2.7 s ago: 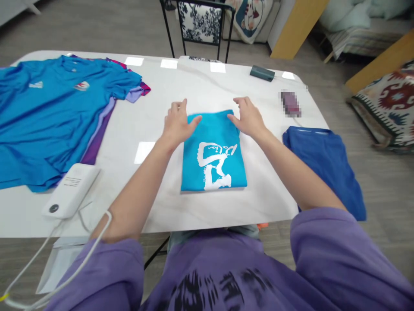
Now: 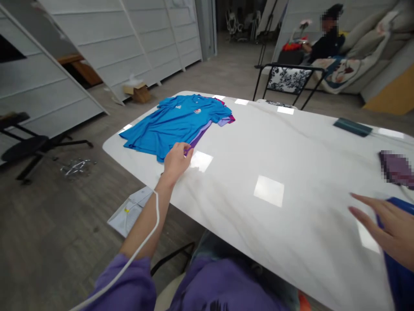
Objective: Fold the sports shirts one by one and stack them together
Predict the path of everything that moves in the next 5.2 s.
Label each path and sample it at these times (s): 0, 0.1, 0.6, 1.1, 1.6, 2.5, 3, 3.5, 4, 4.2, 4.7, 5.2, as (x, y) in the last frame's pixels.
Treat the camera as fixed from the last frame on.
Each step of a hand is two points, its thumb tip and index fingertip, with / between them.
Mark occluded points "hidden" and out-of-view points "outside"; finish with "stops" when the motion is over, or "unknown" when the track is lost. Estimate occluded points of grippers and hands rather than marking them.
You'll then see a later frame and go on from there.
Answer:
blue sports shirt with chest logos: (178, 125) (178, 125) (172, 128) (173, 125) (204, 148) (269, 187) (265, 183) (264, 185) (260, 191) (260, 195) stops
left hand: (191, 151)/(190, 148) (180, 147)/(181, 147) (169, 150)/(168, 149) (164, 139)/(165, 140) (231, 183)/(230, 185) (223, 208)/(226, 193) (198, 208)/(197, 204) (187, 208)/(183, 207) (189, 236)/(192, 228) (232, 191)/(237, 182) (271, 135)/(267, 128) (250, 132)/(241, 127)

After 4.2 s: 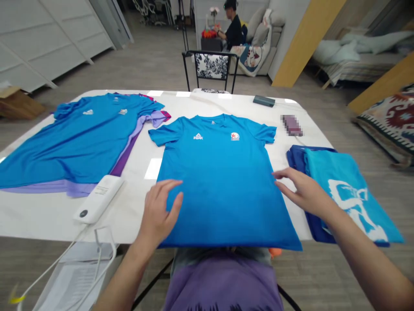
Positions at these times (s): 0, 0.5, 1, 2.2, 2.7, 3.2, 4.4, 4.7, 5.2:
blue sports shirt with chest logos: (219, 180) (219, 180) (219, 180) (217, 176) (208, 182) (233, 178) (238, 173) (241, 177) (240, 180)
left hand: (176, 194)/(180, 182) (208, 122)/(204, 115) (187, 123)/(177, 120) (145, 241)/(144, 244) (143, 248)/(142, 249) (206, 244)/(204, 246) (217, 196)/(216, 173) (219, 198)/(215, 175) (220, 199)/(216, 177)
right hand: (275, 184)/(270, 176) (228, 122)/(232, 118) (256, 123)/(263, 121) (146, 138)/(157, 135) (150, 124)/(153, 122) (220, 102)/(220, 110) (207, 108)/(208, 109) (217, 109)/(223, 111) (232, 129)/(237, 128)

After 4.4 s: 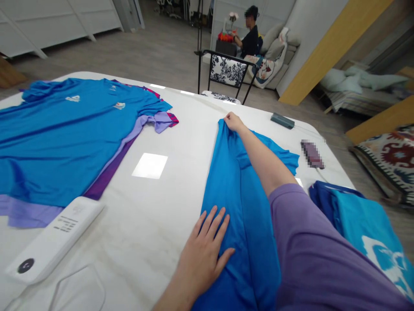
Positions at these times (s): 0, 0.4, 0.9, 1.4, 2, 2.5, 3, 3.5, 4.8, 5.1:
blue sports shirt with chest logos: (246, 199) (249, 205) (248, 208) (247, 207) (246, 208) (246, 209) (242, 202) (234, 196) (234, 207) (233, 206)
left hand: (232, 248)/(234, 216) (235, 253)/(232, 217) (236, 254)/(232, 219) (236, 255)/(233, 219) (237, 256)/(233, 220) (237, 264)/(233, 221) (249, 296)/(248, 243) outside outside outside
right hand: (223, 120)/(223, 120) (234, 124)/(240, 127) (250, 150)/(255, 149) (254, 150)/(261, 151) (255, 171)/(255, 166) (251, 162)/(246, 152) (230, 164)/(229, 147) (288, 152)/(296, 156) (221, 128)/(227, 117) (226, 138)/(228, 134)

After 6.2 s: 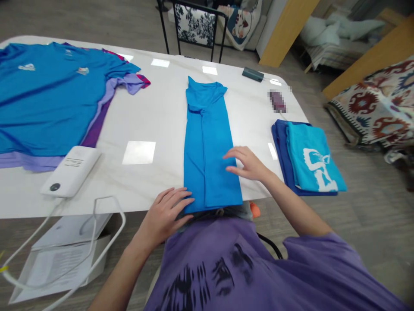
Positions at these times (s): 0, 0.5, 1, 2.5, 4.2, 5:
blue sports shirt with chest logos: (209, 147) (214, 157) (228, 176) outside (272, 126) (272, 126)
blue sports shirt with chest logos: (45, 97) (45, 97) (45, 97) (45, 97) (45, 97) (6, 90)
left hand: (190, 212)/(195, 201) (187, 219)/(195, 214) (189, 205)/(195, 198) outside/(390, 38) (67, 137)/(72, 138) (28, 125)/(38, 128)
right hand: (226, 172)/(221, 160) (245, 208)/(235, 209) (279, 195)/(267, 190) outside (193, 116)/(191, 115) (111, 72)/(111, 74)

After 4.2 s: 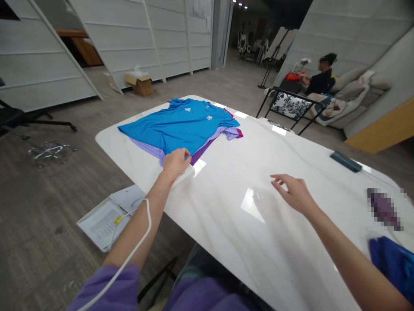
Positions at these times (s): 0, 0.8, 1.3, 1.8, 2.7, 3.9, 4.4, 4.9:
blue sports shirt with chest logos: (181, 128) (180, 122) (188, 126) (251, 179) (282, 213) stops
left hand: (189, 157)/(189, 157) (179, 143)/(180, 145) (201, 140)/(201, 143) (314, 259)/(312, 250) (222, 236)/(221, 220) (274, 157)/(268, 146) (264, 144)/(257, 143) (263, 147)/(258, 140)
right hand: (275, 182)/(271, 179) (224, 124)/(222, 124) (246, 121)/(243, 121) (316, 173)/(306, 168) (313, 308)/(328, 273) (329, 183)/(347, 188) (331, 182)/(347, 187) (342, 183)/(350, 187)

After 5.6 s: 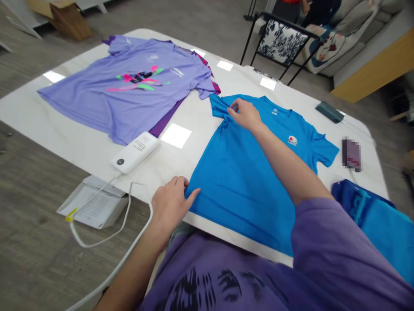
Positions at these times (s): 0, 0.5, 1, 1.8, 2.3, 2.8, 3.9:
blue sports shirt with chest logos: (256, 177) (238, 170) (277, 181) (270, 179) (275, 168) (281, 180) (275, 183)
left hand: (195, 188)/(186, 187) (195, 195)/(193, 192) (241, 215)/(251, 211) (251, 211)/(264, 190) (255, 218)/(268, 193) (272, 224)/(277, 207) (312, 252)/(312, 249)
right hand: (229, 105)/(232, 108) (209, 99)/(214, 99) (300, 99)/(298, 102) (266, 100)/(268, 104) (270, 92)/(268, 93) (288, 106)/(293, 103) (329, 136)/(334, 133)

